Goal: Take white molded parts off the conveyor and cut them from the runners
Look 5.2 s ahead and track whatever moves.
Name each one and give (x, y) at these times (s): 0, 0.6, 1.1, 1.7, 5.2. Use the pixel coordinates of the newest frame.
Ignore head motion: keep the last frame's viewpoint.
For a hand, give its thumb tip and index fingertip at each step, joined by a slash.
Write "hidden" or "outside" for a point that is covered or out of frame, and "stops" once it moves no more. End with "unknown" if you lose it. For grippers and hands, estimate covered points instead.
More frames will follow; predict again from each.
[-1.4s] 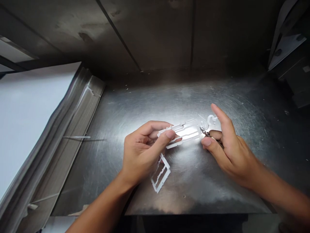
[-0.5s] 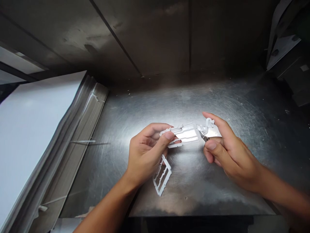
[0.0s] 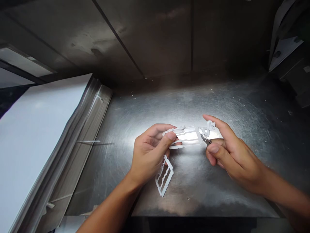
side cutters with cream handles: (207, 141) (209, 138) (208, 140) (229, 140) hidden
white plastic frame: (182, 137) (177, 128) (184, 129) (193, 138) hidden
white plastic frame: (164, 176) (150, 182) (159, 183) (168, 190) (150, 167)
white curved plastic runner: (209, 127) (215, 121) stops
left hand: (178, 131)/(176, 131) (178, 128)/(176, 136) (178, 128)/(172, 135) (190, 138)/(184, 142) (154, 122)/(165, 131)
right hand: (206, 142)/(202, 117) (204, 138)/(207, 116) (200, 142)/(210, 114) (208, 140)/(207, 142) unknown

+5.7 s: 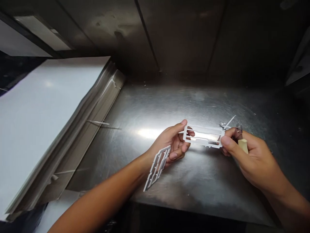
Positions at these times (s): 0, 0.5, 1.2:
left hand: (187, 118)/(193, 135) (191, 119)/(193, 142) (186, 120)/(194, 145)
right hand: (220, 134)/(224, 150) (227, 130)/(228, 147) (224, 134)/(226, 146)

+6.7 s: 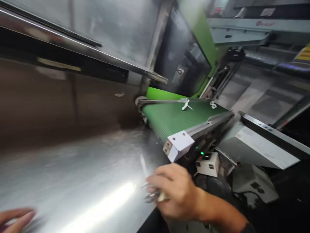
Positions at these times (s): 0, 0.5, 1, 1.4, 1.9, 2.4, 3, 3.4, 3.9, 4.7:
side cutters with cream handles: (157, 194) (179, 143) (191, 114) (198, 99) (108, 159) (113, 154) (116, 152) (120, 152) (112, 154) (112, 156)
white curved plastic runner: (146, 176) (285, 117) hidden hidden hidden hidden hidden hidden hidden hidden
white molded frame piece with runner: (186, 105) (186, 105) (186, 102) (184, 95) outside (35, 186) (39, 184) (33, 188) (36, 188) (44, 185)
right hand: (155, 187)/(147, 182) (267, 110)/(270, 113) (181, 107)/(184, 108) (191, 100)/(191, 99) (84, 170)/(90, 164) (99, 156)/(95, 162) (103, 154)/(112, 167) (107, 157)/(118, 167) (102, 155)/(111, 169) (100, 154)/(109, 168)

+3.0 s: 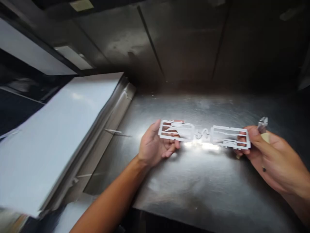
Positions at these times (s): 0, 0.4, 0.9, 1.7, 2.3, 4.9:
side cutters with cream handles: (264, 133) (262, 132) (255, 132) (261, 138) (261, 136) hidden
left hand: (162, 119)/(181, 127) (162, 121)/(177, 137) (163, 122)/(181, 119) (163, 121)/(179, 120) (161, 119)/(180, 120) (162, 119)/(173, 124)
right hand: (246, 127)/(245, 146) (245, 131)/(247, 148) (245, 128)/(242, 147) (252, 130)/(245, 148) (254, 129)/(244, 149) unknown

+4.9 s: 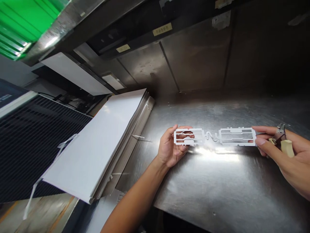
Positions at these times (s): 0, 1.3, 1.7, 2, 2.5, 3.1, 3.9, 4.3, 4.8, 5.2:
side cutters with cream handles: hidden (287, 136) (289, 138) (288, 140) (309, 154) (296, 138) (251, 151) (267, 142) (242, 158) (239, 157)
white molded frame piece with runner: (212, 137) (214, 134) (213, 135) (210, 135) (211, 134) (216, 137) (215, 125) (205, 117) (239, 139) (239, 145)
left hand: (179, 126)/(189, 130) (178, 126)/(191, 127) (176, 128)/(187, 127) (175, 127)/(187, 128) (172, 125)/(185, 126) (190, 132)/(191, 134) (190, 129)/(197, 130) (198, 137)/(191, 122) (207, 161)/(215, 139) (209, 163)/(219, 141)

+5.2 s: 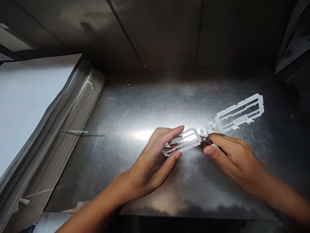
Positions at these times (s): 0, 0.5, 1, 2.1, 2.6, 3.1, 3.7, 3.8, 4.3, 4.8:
side cutters with cream handles: (207, 142) (209, 143) (205, 148) (223, 140) (227, 138) (216, 133) (209, 136) (210, 136) (212, 137) (212, 139)
white molded frame piece with runner: (208, 128) (208, 129) (215, 127) (178, 129) (182, 132) (183, 126) (187, 132) stops
white plastic frame: hidden hidden (177, 149) (157, 187) (153, 185) (155, 182) (158, 186) (158, 187) stops
left hand: (177, 153)/(186, 127) (177, 154)/(187, 127) (179, 149)/(182, 124) (187, 146)/(183, 139) (181, 137)/(178, 134) (175, 133)/(168, 124) (183, 138)/(172, 128) (183, 138)/(172, 128) (184, 140)/(173, 129) (183, 141)/(176, 130)
right hand: (202, 143)/(210, 156) (203, 147)/(213, 158) (199, 157)/(212, 161) (201, 136)/(203, 141) (209, 137)/(203, 136) (210, 134)/(208, 121) (204, 137)/(208, 117) (204, 137)/(209, 113) (204, 139)/(215, 107) (203, 140)/(213, 110)

